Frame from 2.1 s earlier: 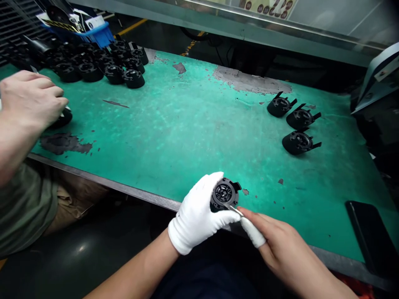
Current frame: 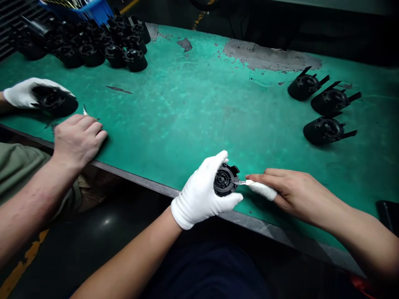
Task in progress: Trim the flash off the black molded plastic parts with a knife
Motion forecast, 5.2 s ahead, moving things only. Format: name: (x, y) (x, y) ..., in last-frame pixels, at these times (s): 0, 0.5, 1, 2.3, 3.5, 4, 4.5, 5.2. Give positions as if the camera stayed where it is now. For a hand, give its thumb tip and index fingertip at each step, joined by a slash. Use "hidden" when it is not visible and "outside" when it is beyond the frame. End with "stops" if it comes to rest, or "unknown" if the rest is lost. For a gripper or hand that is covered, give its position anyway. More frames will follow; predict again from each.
black round molded plastic part: (225, 180) (226, 180) (227, 180) (224, 183) (221, 184) (220, 184) (221, 184) (213, 169)
slim trimming knife: (247, 183) (244, 178) (240, 177) (244, 194) (239, 213) (222, 229) (356, 245) (240, 174)
left hand: (240, 198)/(225, 154) (241, 195)/(227, 154) (243, 195)/(226, 155) (235, 202)/(233, 160) (237, 200)/(216, 159) (239, 203)/(210, 160) (236, 200)/(214, 164) (235, 185)/(204, 145)
right hand: (262, 189)/(245, 181) (264, 183)/(248, 173) (253, 187)/(242, 175) (262, 206)/(242, 192) (247, 218)/(233, 220) (222, 233)/(213, 242) (336, 246)/(306, 259) (254, 186)/(240, 175)

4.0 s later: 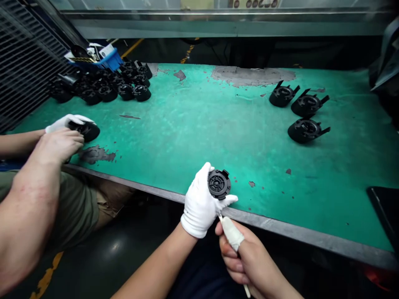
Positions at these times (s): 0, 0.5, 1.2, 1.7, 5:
black round molded plastic part: (218, 184) (218, 183) (210, 171) (212, 168) (215, 210)
slim trimming knife: (222, 220) (315, 211) (235, 174) (233, 162) (233, 225)
left hand: (236, 198)/(207, 164) (233, 196)/(210, 167) (230, 182)/(200, 153) (226, 176)/(205, 152) (217, 214)/(216, 202)
right hand: (222, 223)/(216, 233) (302, 214)/(286, 231) (246, 181)/(235, 174) (249, 165)/(237, 159) (237, 234)/(224, 227)

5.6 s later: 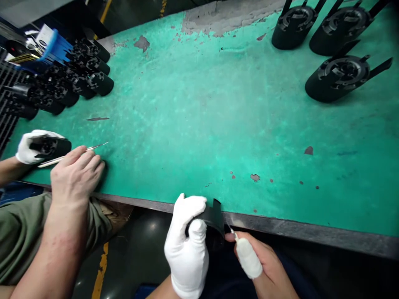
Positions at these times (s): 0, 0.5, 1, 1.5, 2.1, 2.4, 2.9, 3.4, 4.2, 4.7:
black round molded plastic part: (212, 223) (212, 224) (210, 226) (205, 238) (208, 239) (202, 243) (204, 252) (194, 221) (208, 228) (206, 231)
slim trimming knife: (235, 235) (228, 227) (235, 240) (244, 259) (244, 256) (250, 238) (233, 235) (250, 236) (231, 235) (228, 226)
left hand: (201, 223)/(202, 208) (203, 223)/(203, 209) (203, 233)/(204, 215) (187, 254)/(192, 227) (193, 275)/(191, 236) outside/(176, 220) outside/(196, 220) (203, 231)/(183, 203) (223, 232)/(202, 214) (219, 231)/(203, 213)
right hand: (238, 245)/(223, 236) (230, 236)/(216, 226) unknown

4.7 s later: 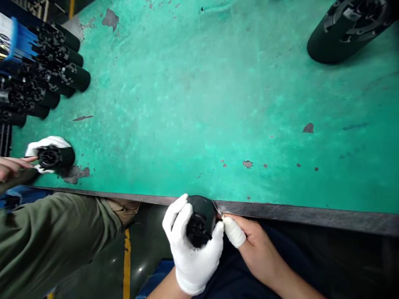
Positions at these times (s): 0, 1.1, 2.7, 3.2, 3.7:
black round molded plastic part: (201, 220) (201, 221) outside (120, 26) (120, 26)
black round molded plastic part: (346, 29) (346, 29) (346, 29) (346, 29) (281, 91)
slim trimming knife: (221, 214) (220, 216) hidden hidden (351, 182)
left hand: (213, 220)/(191, 207) (213, 223)/(195, 217) outside outside (303, 118)/(315, 62)

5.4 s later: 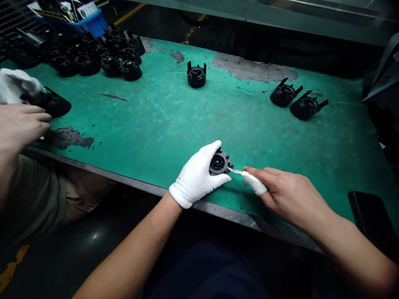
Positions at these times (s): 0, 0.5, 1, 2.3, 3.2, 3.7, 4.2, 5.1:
black round molded plastic part: (219, 163) (217, 173) (218, 172) (216, 187) (217, 187) (212, 185) (214, 185) (215, 184)
slim trimming knife: (240, 172) (254, 167) (239, 166) (230, 192) (233, 190) (226, 193) (225, 183) (226, 191)
left hand: (232, 180)/(222, 142) (214, 186)/(222, 146) (228, 182)/(215, 150) (236, 212)/(219, 167) (238, 213)/(217, 170) (225, 219)/(212, 156) (231, 202)/(209, 163) (233, 206)/(209, 164)
right hand: (256, 181)/(244, 168) (277, 181)/(260, 169) (255, 171)/(242, 164) (254, 206)/(237, 190) (252, 207)/(242, 190) (242, 202)/(231, 190) (240, 193)/(229, 182) (241, 202)/(233, 200)

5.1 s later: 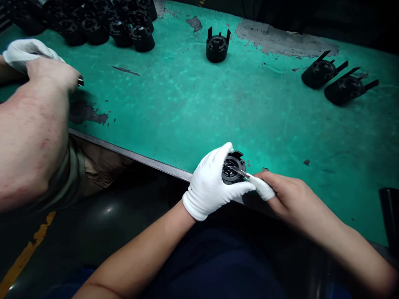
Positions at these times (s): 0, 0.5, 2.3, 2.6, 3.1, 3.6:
black round molded plastic part: (233, 169) (233, 169) (233, 168) (234, 168) (241, 167) (245, 166)
slim trimming knife: (246, 175) (246, 177) (250, 180) (249, 178) (258, 145) (263, 168)
left hand: (256, 190)/(231, 145) (257, 190)/(233, 144) (255, 188)/(233, 146) (257, 190)/(235, 147) (264, 215)/(232, 170) (267, 187)/(243, 147)
right hand: (262, 188)/(253, 186) (263, 190)/(250, 184) (281, 188)/(259, 182) (269, 189)/(256, 184) (261, 163)/(251, 152) (282, 182)/(262, 169)

